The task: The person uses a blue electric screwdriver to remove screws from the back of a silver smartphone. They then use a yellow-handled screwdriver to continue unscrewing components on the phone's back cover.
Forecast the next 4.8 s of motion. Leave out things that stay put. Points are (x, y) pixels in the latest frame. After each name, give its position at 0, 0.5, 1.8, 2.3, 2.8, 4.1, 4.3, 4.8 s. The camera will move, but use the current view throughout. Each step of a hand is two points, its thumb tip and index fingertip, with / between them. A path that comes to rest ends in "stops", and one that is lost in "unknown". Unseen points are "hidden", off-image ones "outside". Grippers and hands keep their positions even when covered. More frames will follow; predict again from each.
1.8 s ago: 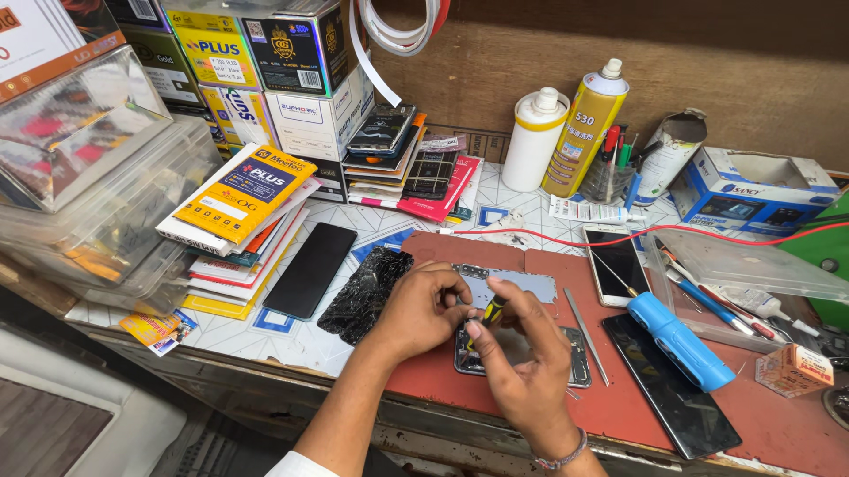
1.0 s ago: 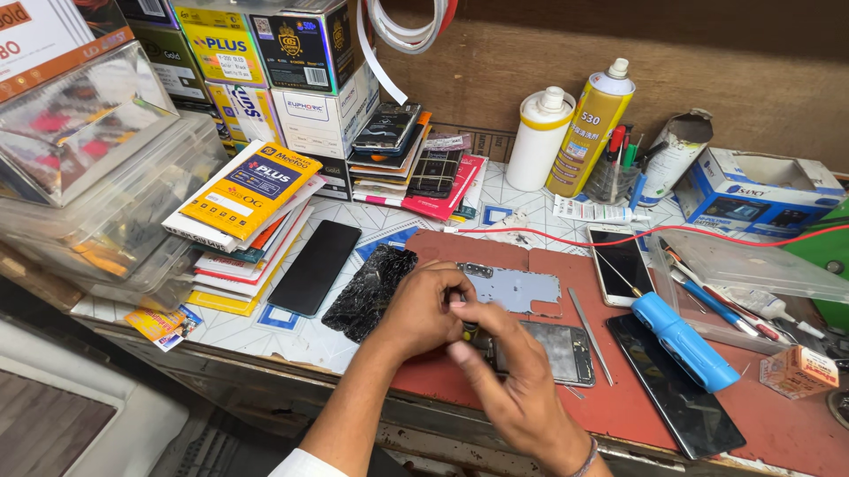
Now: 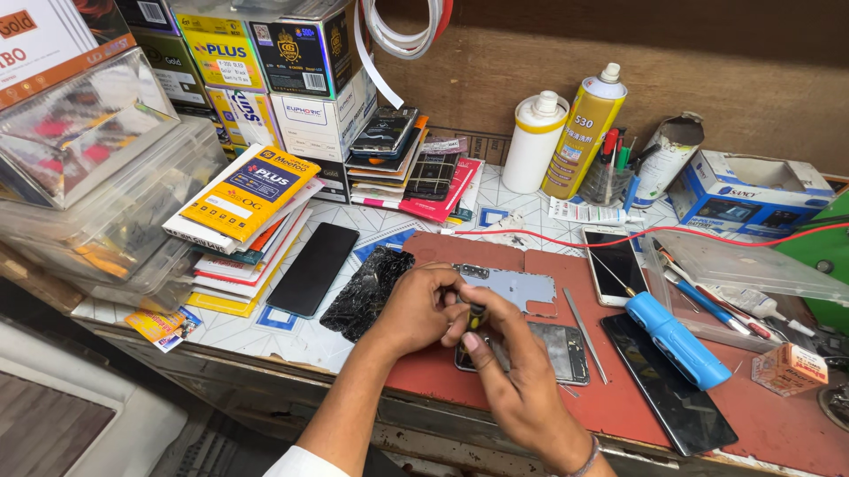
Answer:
yellow and black screwdriver: (475, 319) (472, 322) (466, 317) (466, 324) (464, 325) (569, 296) (575, 302) (618, 309)
left hand: (463, 310)/(464, 295) (459, 310)/(463, 301) (451, 315)/(454, 307) (440, 315)/(448, 307) (437, 318)/(451, 304) (463, 291)/(461, 290) (465, 293)/(468, 288) (482, 306)/(471, 296)
right hand: (464, 340)/(461, 288) (467, 341)/(462, 294) (462, 336)/(456, 284) (444, 334)/(449, 283) (458, 341)/(451, 291) (562, 298)/(625, 268) (563, 301)/(613, 261) (606, 313)/(651, 268)

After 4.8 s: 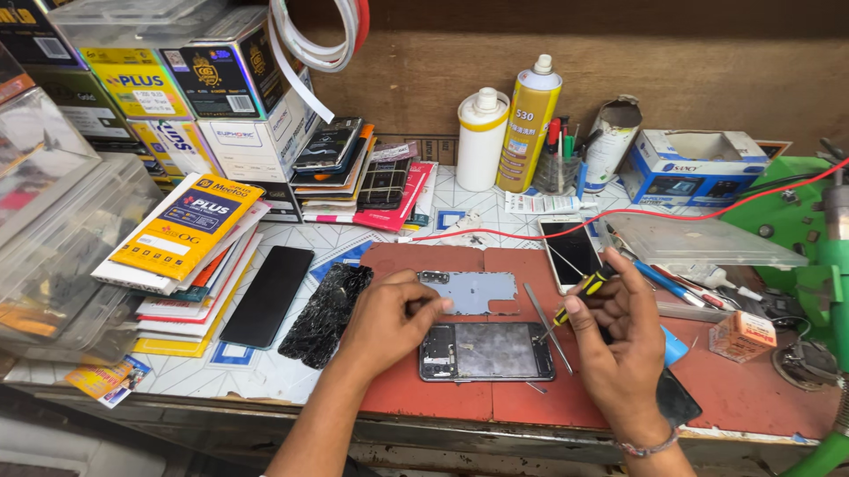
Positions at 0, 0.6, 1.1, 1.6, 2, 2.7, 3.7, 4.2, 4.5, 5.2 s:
yellow and black screwdriver: (578, 297) (576, 303) (567, 307) (556, 311) (551, 309) (557, 307) (555, 305) (567, 307) (579, 301) (558, 306)
left hand: (448, 310)/(437, 302) (452, 395)/(449, 327) (447, 394)/(444, 327) (459, 358)/(444, 326) (476, 346)/(467, 331) (515, 359)/(506, 341) (520, 357)/(521, 351) (521, 357)/(526, 346) (519, 342)/(515, 336) (461, 304)/(477, 293)
right hand: (567, 302)/(605, 253) (564, 307)/(598, 262) (553, 314)/(583, 268) (533, 320)/(554, 281) (536, 328)/(555, 282) (555, 317)/(573, 271) (537, 321)/(565, 275) (558, 318)/(592, 269) (570, 310)/(613, 265) (548, 317)/(576, 271)

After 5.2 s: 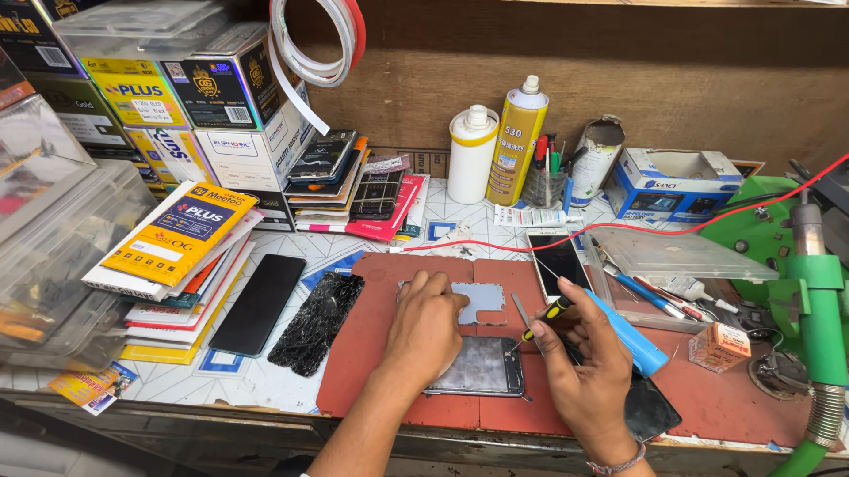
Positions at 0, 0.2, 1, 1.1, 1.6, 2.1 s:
yellow and black screwdriver: (545, 317) (540, 318) (528, 320) (532, 316) stops
left hand: (451, 314)/(466, 303) (453, 314)/(470, 296) (505, 359)/(509, 347) (505, 360)/(507, 350) (503, 358)/(502, 353) (504, 360)/(499, 351)
right hand: (535, 328)/(562, 282) (534, 333)/(551, 284) (525, 334)/(528, 293) (526, 332)/(537, 286) (517, 326)/(545, 281) (528, 330)/(548, 281)

